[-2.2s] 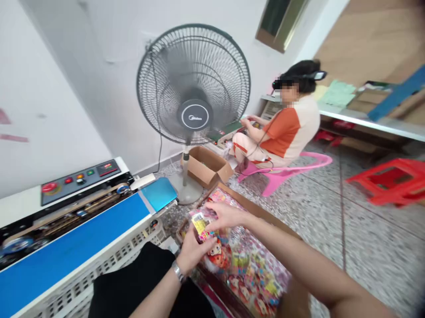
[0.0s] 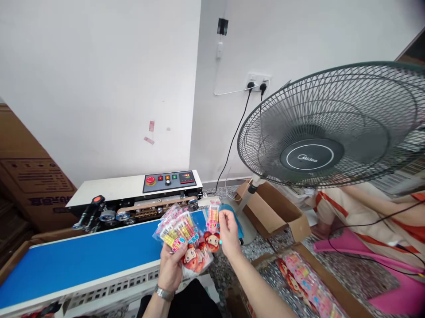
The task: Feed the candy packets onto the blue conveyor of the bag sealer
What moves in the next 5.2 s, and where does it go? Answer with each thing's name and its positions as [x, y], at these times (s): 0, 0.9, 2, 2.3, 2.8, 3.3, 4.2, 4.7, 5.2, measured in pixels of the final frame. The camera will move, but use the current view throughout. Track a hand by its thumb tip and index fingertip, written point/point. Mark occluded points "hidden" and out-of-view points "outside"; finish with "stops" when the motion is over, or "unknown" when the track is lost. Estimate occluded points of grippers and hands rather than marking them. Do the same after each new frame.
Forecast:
bunch of pink candy packets: [184, 238] [181, 241] [178, 241] [178, 240] [184, 243] [181, 242] [181, 243] [188, 248] [190, 247]
pink cartoon candy packet: [212, 227] [164, 220] [164, 220] hidden hidden hidden hidden hidden hidden
pink cartoon candy packet: hidden [196, 233] [151, 233] [151, 233] [151, 233] hidden hidden hidden hidden
pink cartoon candy packet: hidden hidden [203, 228] [207, 219] [168, 219] [168, 219] hidden hidden hidden
pink cartoon candy packet: hidden hidden hidden hidden hidden [195, 232] [188, 219] [188, 219] hidden
left hand: [186, 243]/[178, 230] [184, 244]/[174, 229] [182, 245]/[173, 231] [181, 245]/[171, 231] [187, 247]/[178, 231] [185, 246]/[176, 231] [186, 249]/[179, 234] [194, 258]/[186, 235] unknown
right hand: [221, 213]/[218, 214] [197, 218]/[195, 221] [209, 212]/[208, 214] [211, 204]/[209, 207] [195, 219]/[194, 221] [196, 219]/[195, 221] [202, 210]/[202, 206] unknown

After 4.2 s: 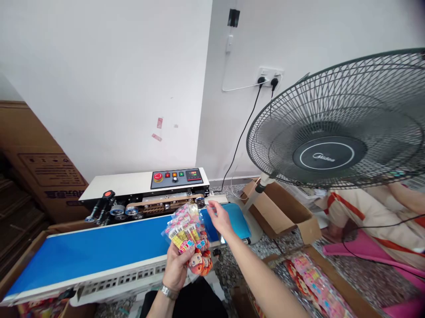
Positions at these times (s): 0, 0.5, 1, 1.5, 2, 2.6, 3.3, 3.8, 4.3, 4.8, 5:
bunch of pink candy packets: [189, 239] [196, 244] [198, 244] [199, 243] [190, 242] [195, 241] [190, 240] [192, 239] [194, 243] [189, 240] [189, 241]
pink cartoon candy packet: hidden hidden hidden [212, 232] [214, 217] [171, 224] [171, 224] [171, 224] hidden hidden hidden
pink cartoon candy packet: hidden hidden hidden hidden hidden [207, 236] [200, 219] [152, 229] [152, 229] hidden hidden
pink cartoon candy packet: hidden hidden hidden hidden hidden hidden hidden hidden hidden [208, 229] [218, 217]
left hand: [193, 246]/[186, 231] [202, 255]/[194, 232] unknown

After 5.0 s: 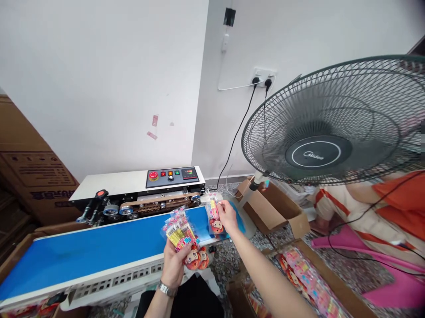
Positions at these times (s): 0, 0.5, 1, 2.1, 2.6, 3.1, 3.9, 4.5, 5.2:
pink cartoon candy packet: [214, 215] [183, 214] [183, 214] hidden hidden hidden hidden hidden hidden
pink cartoon candy packet: hidden hidden [213, 213] [125, 231] [125, 231] hidden hidden hidden hidden
pink cartoon candy packet: hidden hidden hidden [198, 236] [213, 214] [178, 215] [178, 215] hidden hidden
pink cartoon candy packet: hidden hidden hidden hidden hidden [198, 236] [188, 217] stops
pink cartoon candy packet: hidden hidden hidden hidden hidden hidden hidden [201, 215] [134, 230]
right hand: [218, 203]/[216, 205] [197, 213]/[194, 211] [219, 202]/[216, 203] [197, 220]/[197, 223] [215, 204]/[215, 205] [197, 216]/[193, 217] [197, 216]/[194, 213] [204, 207]/[204, 204] [212, 206]/[211, 204]

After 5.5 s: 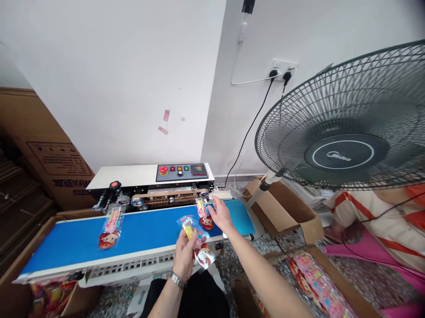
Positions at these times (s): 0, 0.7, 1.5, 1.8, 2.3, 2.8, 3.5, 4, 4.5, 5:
pink cartoon candy packet: [205, 214] [139, 221] [139, 221] hidden hidden hidden hidden hidden hidden hidden
pink cartoon candy packet: [195, 240] [201, 252] [216, 210] [198, 215] hidden hidden hidden hidden hidden hidden
left hand: [197, 230]/[196, 226] [192, 229]/[192, 230] [189, 227]/[191, 225] [193, 229]/[194, 225] [207, 231]/[207, 226] [211, 248]/[207, 241] [192, 251]/[193, 248] [192, 253]/[191, 249] [194, 256]/[192, 250] outside/[292, 298]
right hand: [210, 207]/[210, 199] [201, 243]/[199, 227] [218, 205]/[215, 194] [214, 212]/[213, 199] unknown

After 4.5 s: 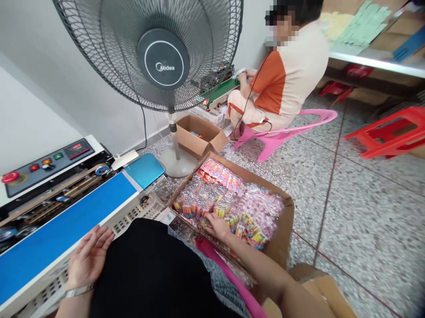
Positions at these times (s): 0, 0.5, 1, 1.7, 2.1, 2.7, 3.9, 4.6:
bunch of blue-label candy packets: [209, 218] [199, 211] [129, 214] [89, 207] [85, 213] stops
blue-label cartoon candy packet: hidden hidden hidden [107, 184] [129, 176] [71, 197] [71, 197] hidden
blue-label cartoon candy packet: hidden hidden hidden hidden hidden [102, 198] [27, 237] [27, 237]
blue-label cartoon candy packet: hidden hidden hidden hidden hidden hidden [97, 199] [116, 181]
left hand: [97, 231]/[98, 228] [178, 221]/[173, 200] [130, 209]/[129, 198] [88, 205]/[89, 198] [84, 210]/[86, 204] [87, 210]/[87, 204] [92, 208]/[92, 203] [88, 209]/[90, 204]
right hand: [207, 228]/[204, 216] [199, 203]/[196, 190] [138, 193]/[137, 183] [108, 179]/[118, 178] [124, 169]/[127, 166] [99, 186]/[102, 188] [92, 188]/[96, 193] [114, 168]/[119, 169]

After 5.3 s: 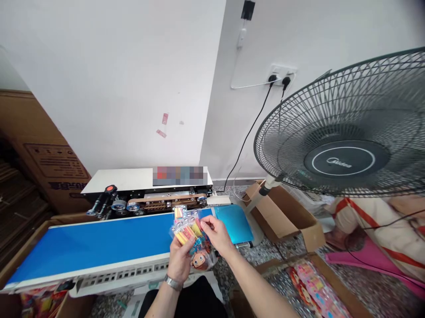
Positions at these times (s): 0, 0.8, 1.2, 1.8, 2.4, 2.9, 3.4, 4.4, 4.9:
blue-label cartoon candy packet: hidden [208, 217] [176, 219] [176, 219] [176, 219] hidden hidden hidden hidden
blue-label cartoon candy packet: hidden hidden [203, 226] [194, 214] [194, 214] [194, 214] hidden hidden hidden
blue-label cartoon candy packet: hidden hidden hidden hidden [215, 218] [173, 217] [173, 217] hidden hidden
blue-label cartoon candy packet: hidden hidden hidden hidden hidden hidden hidden [202, 241] [216, 221]
right hand: [201, 223]/[200, 225] [212, 205]/[211, 201] [209, 216]/[205, 217] [204, 216]/[202, 212] [217, 205]/[215, 206] [202, 232]/[199, 233] unknown

